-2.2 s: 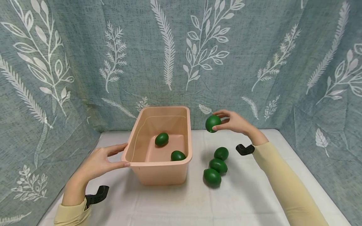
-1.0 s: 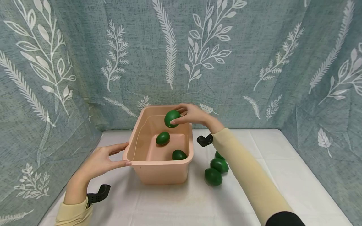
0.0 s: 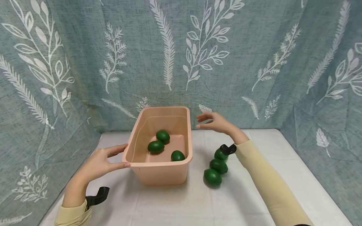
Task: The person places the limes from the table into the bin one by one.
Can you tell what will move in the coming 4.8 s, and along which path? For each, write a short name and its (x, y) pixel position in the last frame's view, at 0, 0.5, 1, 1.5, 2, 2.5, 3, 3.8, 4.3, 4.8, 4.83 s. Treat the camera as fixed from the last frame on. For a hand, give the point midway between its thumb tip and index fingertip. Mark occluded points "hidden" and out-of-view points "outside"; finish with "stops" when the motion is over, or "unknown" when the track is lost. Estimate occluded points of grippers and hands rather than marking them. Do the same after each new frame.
green lime: (221, 154) (221, 154) (221, 154) (221, 154) (221, 154) (223, 154) (227, 146) (214, 128) (194, 120) (173, 120) (172, 120)
right hand: (189, 122) (204, 130) (213, 140) (215, 147) (212, 150) (213, 150) (217, 142) (205, 124) (185, 117) (166, 116) (165, 116)

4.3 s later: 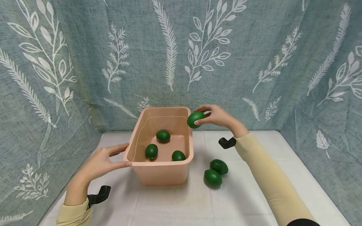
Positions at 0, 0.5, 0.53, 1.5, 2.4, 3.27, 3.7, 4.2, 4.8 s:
green lime: (196, 120) (176, 120) (175, 120) (161, 157) stops
green lime: (219, 166) (219, 166) (219, 166) (219, 166) (219, 166) (219, 166) (219, 166) (218, 164) (220, 151)
right hand: (187, 117) (168, 116) (167, 117) (191, 123) (210, 142) (212, 160) (210, 162) (210, 160) (211, 147)

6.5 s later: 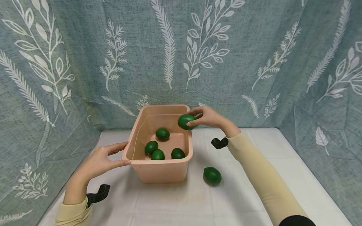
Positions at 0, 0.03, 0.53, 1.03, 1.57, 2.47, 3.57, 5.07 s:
green lime: (187, 122) (186, 122) (173, 122) (180, 135) stops
green lime: (213, 175) (213, 175) (213, 175) (213, 175) (213, 175) (213, 175) (213, 175) (215, 153)
right hand: (179, 119) (178, 119) (165, 119) (161, 117) (177, 119) (201, 138) (205, 166) (205, 148)

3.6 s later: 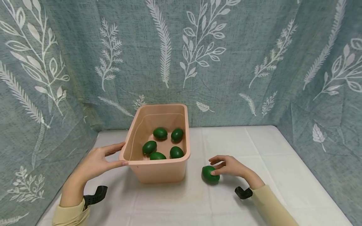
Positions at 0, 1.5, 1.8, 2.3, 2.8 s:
green lime: (210, 175) (212, 152) (211, 139) (203, 126) (188, 121)
right hand: (202, 165) (203, 148) (202, 137) (194, 123) (179, 119)

